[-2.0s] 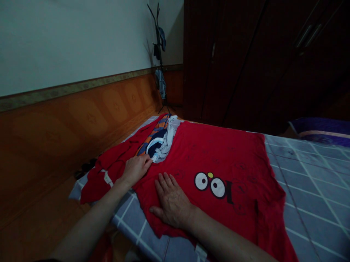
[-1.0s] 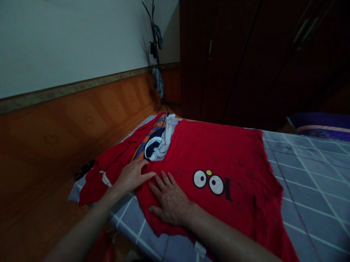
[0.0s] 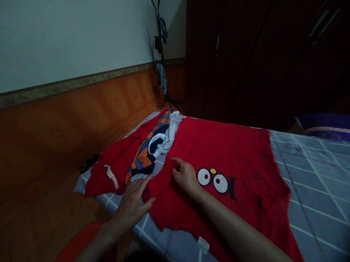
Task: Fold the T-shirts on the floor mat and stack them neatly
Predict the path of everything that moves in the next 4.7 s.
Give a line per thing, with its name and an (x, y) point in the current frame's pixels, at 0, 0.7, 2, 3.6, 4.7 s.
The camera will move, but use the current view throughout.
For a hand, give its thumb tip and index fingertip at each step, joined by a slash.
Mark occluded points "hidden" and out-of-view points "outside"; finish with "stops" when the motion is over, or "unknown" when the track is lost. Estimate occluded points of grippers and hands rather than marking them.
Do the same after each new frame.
red T-shirt with cartoon eyes: (218, 175) (218, 175) (211, 181) (217, 195) (215, 166)
left hand: (150, 195)/(153, 175) (140, 194)/(148, 190) (148, 211)/(160, 214) (169, 167)/(172, 171) (192, 129)/(190, 130)

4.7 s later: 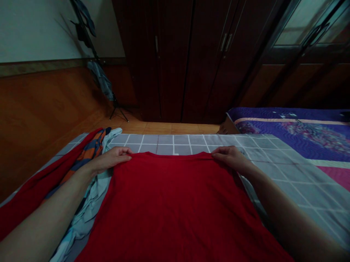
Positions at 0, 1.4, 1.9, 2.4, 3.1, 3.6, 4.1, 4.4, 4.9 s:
red T-shirt with cartoon eyes: (176, 207) (170, 202) (172, 201) (172, 218) (174, 214) stops
left hand: (135, 159)/(135, 158) (98, 243)/(109, 213) outside/(103, 234) (89, 250)/(95, 241) outside/(127, 224) outside/(127, 224) outside/(134, 233) (150, 261)/(158, 219) outside/(159, 219)
right hand: (212, 155)/(211, 159) (274, 242)/(270, 238) outside/(256, 217) (299, 257)/(272, 218) (199, 234)/(195, 227) unknown

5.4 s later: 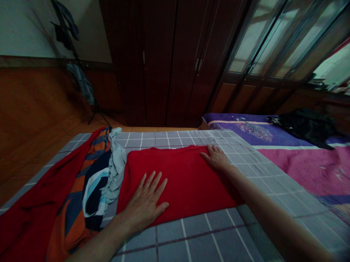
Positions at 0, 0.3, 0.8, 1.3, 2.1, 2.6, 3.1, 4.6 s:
left hand: (167, 203)/(168, 180) (166, 203)/(168, 181) (162, 203)/(167, 181) (199, 155)/(199, 148) (195, 157)/(196, 149) (158, 165)/(157, 152) (147, 164)/(145, 152) (158, 176)/(158, 180)
right hand: (200, 153)/(205, 145) (189, 157)/(190, 148) (189, 160)/(191, 153) (191, 163)/(194, 151) stops

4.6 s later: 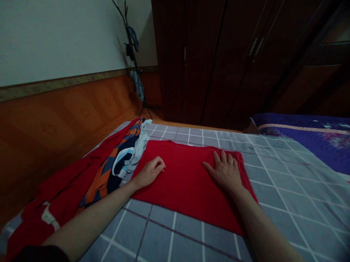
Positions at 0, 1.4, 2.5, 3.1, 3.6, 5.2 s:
red T-shirt with cartoon eyes: (190, 178) (190, 178) (182, 177) (155, 169) stops
left hand: (164, 165)/(163, 169) (148, 198)/(150, 177) (138, 190)/(151, 178) (134, 165)/(139, 161) (136, 164)/(144, 158) (157, 161)/(162, 149)
right hand: (205, 163)/(216, 153) (219, 158)/(227, 149) (245, 206)/(247, 208) (132, 181)/(130, 173) (133, 188)/(131, 175) (127, 197)/(126, 195)

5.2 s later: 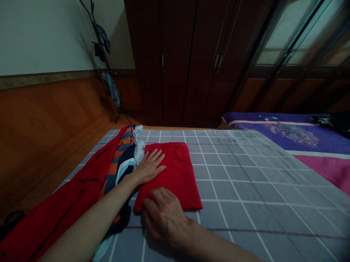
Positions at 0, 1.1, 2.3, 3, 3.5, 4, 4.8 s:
left hand: (165, 167)/(167, 154) (190, 239)/(206, 206) (187, 227)/(203, 206) (189, 232)/(204, 205) (176, 183)/(166, 161) (175, 183)/(166, 162) (166, 165)/(160, 152)
right hand: (149, 213)/(147, 211) (188, 145)/(178, 149) (153, 146)/(150, 150) (147, 139)/(147, 140) (167, 137)/(164, 139) (171, 137)/(168, 136) (175, 161)/(180, 149)

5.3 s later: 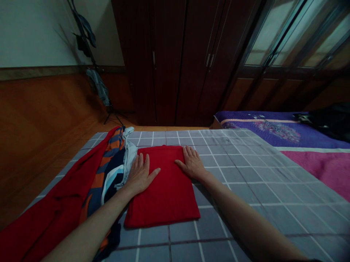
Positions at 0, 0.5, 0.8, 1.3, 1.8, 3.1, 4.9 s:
red T-shirt with cartoon eyes: (162, 183) (162, 183) (162, 183) (162, 183) (163, 185) (287, 183) (244, 151)
left hand: (158, 169)/(147, 155) (152, 165)/(144, 155) (150, 162)/(143, 152) (154, 154)/(152, 145) (156, 156)/(153, 153) (263, 169)/(263, 159) (85, 189)/(80, 193)
right hand: (174, 161)/(182, 148) (178, 160)/(183, 152) (180, 160)/(182, 157) (181, 160)/(178, 156) (183, 189)/(183, 182) (315, 192)/(312, 185) unknown

